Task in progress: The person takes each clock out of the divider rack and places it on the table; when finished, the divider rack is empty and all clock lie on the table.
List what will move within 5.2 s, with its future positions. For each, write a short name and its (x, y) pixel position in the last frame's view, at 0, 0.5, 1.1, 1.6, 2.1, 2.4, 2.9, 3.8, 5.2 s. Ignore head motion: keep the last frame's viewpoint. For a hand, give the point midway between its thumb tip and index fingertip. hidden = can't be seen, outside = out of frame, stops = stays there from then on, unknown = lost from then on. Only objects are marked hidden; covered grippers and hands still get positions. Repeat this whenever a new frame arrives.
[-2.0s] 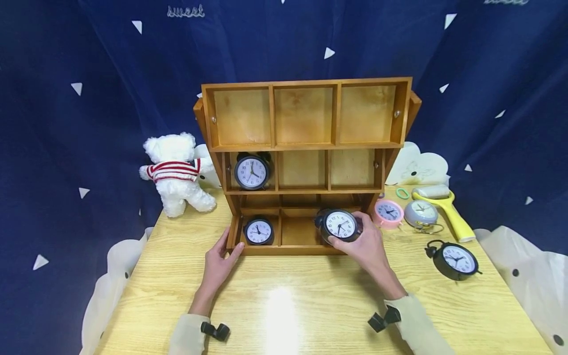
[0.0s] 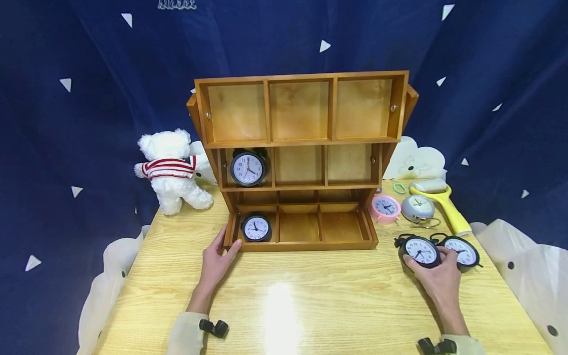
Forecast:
left hand: (236, 233) (235, 232) (236, 232) (236, 232) (235, 232) (235, 232) (233, 226) (248, 171) (255, 169)
right hand: (425, 253) (423, 251) (411, 237) (379, 232) (368, 231) stops

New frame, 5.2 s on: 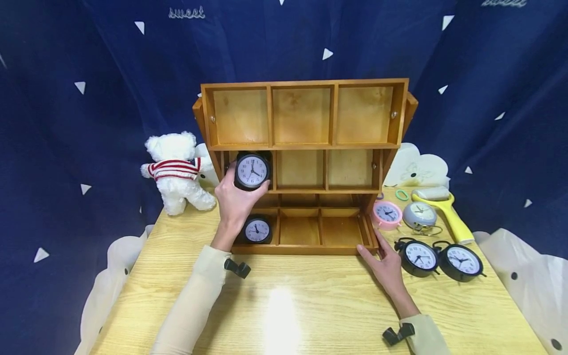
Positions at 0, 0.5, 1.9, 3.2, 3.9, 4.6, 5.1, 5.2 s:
black twin-bell alarm clock: (253, 171) (253, 171) (225, 192) (167, 241) (159, 246) stops
left hand: (257, 171) (258, 171) (233, 194) (173, 241) (165, 247) (164, 235) (195, 231) (202, 229)

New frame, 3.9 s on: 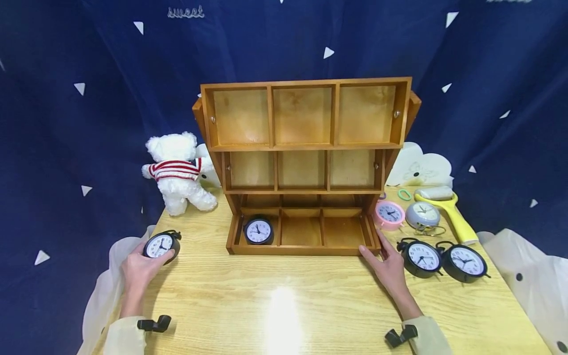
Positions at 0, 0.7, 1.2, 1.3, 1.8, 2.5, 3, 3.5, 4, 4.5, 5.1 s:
left hand: (166, 248) (165, 236) (196, 232) (203, 230) (226, 225) (253, 227) (261, 229) (263, 230) stops

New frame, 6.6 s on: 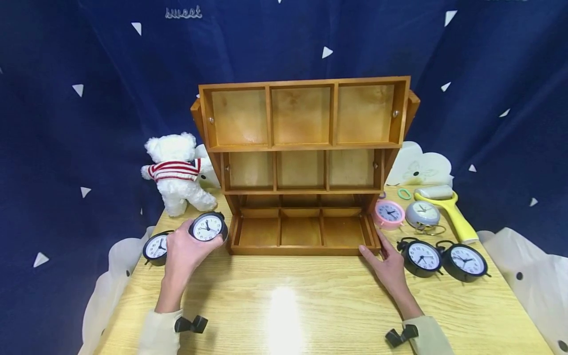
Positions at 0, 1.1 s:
small black alarm clock: (209, 229) (201, 240)
left hand: (214, 230) (204, 240)

